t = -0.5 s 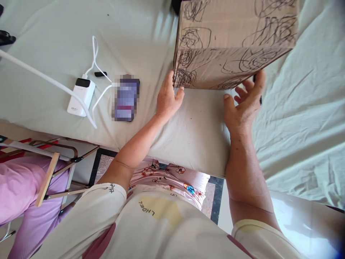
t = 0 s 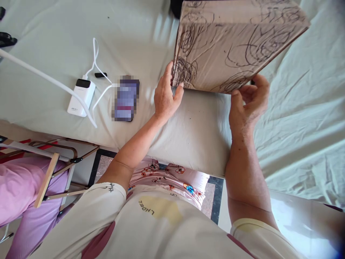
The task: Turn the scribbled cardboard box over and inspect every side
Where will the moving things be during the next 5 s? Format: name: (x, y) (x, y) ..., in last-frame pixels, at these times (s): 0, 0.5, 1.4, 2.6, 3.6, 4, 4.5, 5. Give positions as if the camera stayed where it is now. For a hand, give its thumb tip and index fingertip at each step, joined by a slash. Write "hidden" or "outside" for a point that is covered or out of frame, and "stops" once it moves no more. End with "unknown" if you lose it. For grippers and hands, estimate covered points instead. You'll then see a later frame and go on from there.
scribbled cardboard box: (234, 45) (236, 43) (207, 51) (211, 54) (231, 61) (229, 60) (224, 60) (221, 57)
left hand: (179, 83)/(171, 60) (181, 82)/(180, 69) (201, 98)/(205, 79) (189, 84)/(185, 62) (195, 92)/(208, 83) (185, 87)/(199, 80) (179, 81)/(187, 72) (185, 85)/(173, 53)
right hand: (232, 93)/(250, 75) (263, 92)/(259, 78) (212, 105)/(212, 86) (206, 108)/(206, 94) (207, 105)/(218, 79) (232, 92)/(254, 63) (245, 93)/(288, 55) (223, 101)/(230, 92)

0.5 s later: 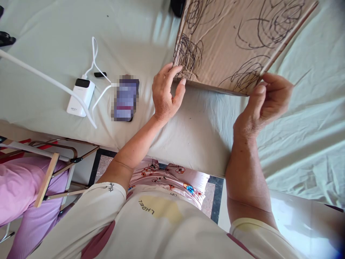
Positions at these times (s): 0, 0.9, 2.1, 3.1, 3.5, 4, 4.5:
scribbled cardboard box: (237, 42) (207, 50) (212, 53) (232, 60) (230, 59) (225, 59) (222, 56)
left hand: (181, 82)/(181, 69) (201, 98)/(205, 79) (189, 83)/(185, 62) (195, 91)/(208, 83) (186, 87)/(199, 79) (179, 81)/(188, 72) (186, 85)/(173, 52)
right hand: (265, 91)/(260, 77) (212, 104)/(213, 86) (207, 108)/(206, 94) (207, 105)/(219, 79) (232, 92)/(256, 63) (246, 93)/(290, 53) (224, 100)/(230, 92)

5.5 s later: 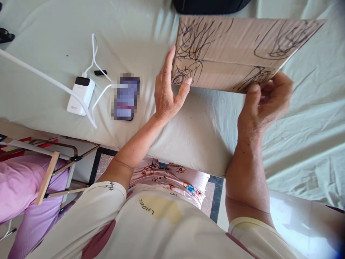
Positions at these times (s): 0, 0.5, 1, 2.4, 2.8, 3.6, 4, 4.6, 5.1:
scribbled cardboard box: (240, 54) (240, 51) (238, 51) (237, 49) (237, 51) (231, 50) (227, 50) (225, 52) (229, 53)
left hand: (185, 83)/(170, 45) (189, 84)/(188, 52) (196, 89)/(207, 66) (187, 85)/(214, 65) (191, 84)/(203, 57) (177, 84)/(175, 67) (171, 90)/(173, 65) (166, 88)/(168, 66) (167, 88)/(169, 67)
right hand: (255, 89)/(263, 74) (270, 94)/(296, 67) (249, 97)/(286, 68) (222, 97)/(250, 65) (235, 93)/(262, 58) unknown

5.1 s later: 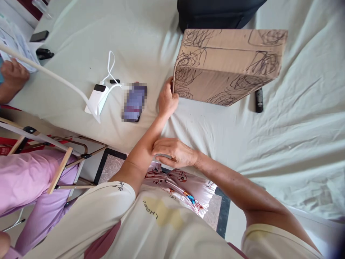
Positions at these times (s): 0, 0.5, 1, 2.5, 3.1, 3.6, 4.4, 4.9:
scribbled cardboard box: (227, 66) (237, 65) (230, 61) (228, 65) (223, 56) (208, 74) (215, 69) (211, 67)
left hand: (171, 96)/(174, 78) (173, 99)/(178, 84) (177, 101)/(180, 83) (176, 95)/(180, 83) (178, 83)/(173, 73) (188, 88)/(182, 65) (198, 102)/(200, 81) (174, 87)/(181, 71)
right hand: (157, 157)/(154, 156) (159, 155)/(155, 156) (338, 92)/(321, 90) unknown

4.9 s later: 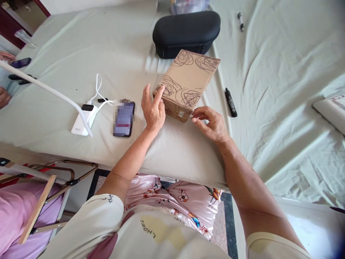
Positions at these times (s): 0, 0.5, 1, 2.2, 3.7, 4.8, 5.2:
scribbled cardboard box: (187, 83) (188, 79) (196, 81) (200, 83) (191, 86) (195, 84) (192, 84)
left hand: (159, 101)/(164, 87) (183, 113)/(182, 95) (174, 108)/(187, 99) (175, 108)/(185, 102) (166, 101)/(165, 88) (179, 111)/(182, 99) (174, 109)/(178, 98)
right hand: (191, 120)/(191, 115) (184, 125)/(180, 113) (196, 115)/(198, 101) (202, 111)/(211, 90) (212, 108)/(213, 96) (204, 111)/(207, 93) (210, 108)/(214, 92)

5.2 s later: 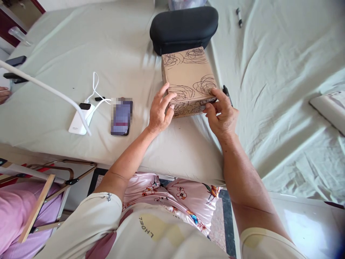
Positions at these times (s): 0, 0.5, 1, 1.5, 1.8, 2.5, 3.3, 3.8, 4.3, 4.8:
scribbled cardboard box: (189, 81) (187, 81) (189, 83) (192, 85) (196, 84) (197, 85) (189, 81) (193, 79) (200, 82) (197, 74)
left hand: (171, 106)/(175, 95) (162, 102)/(165, 89) (169, 104)/(165, 88) (176, 108)/(171, 88) (183, 113)/(181, 94) (170, 108)/(180, 100) (169, 100)/(154, 80) (165, 98)/(158, 92) (161, 103)/(160, 84) (181, 104)/(184, 89)
right hand: (208, 105)/(211, 89) (206, 106)/(204, 99) (197, 113)/(201, 98) (193, 113)/(191, 105) (190, 114)/(189, 107) (214, 99)/(218, 86) (204, 107)/(206, 107) (210, 103)/(213, 103) (233, 101)/(237, 89) (195, 108)/(198, 88)

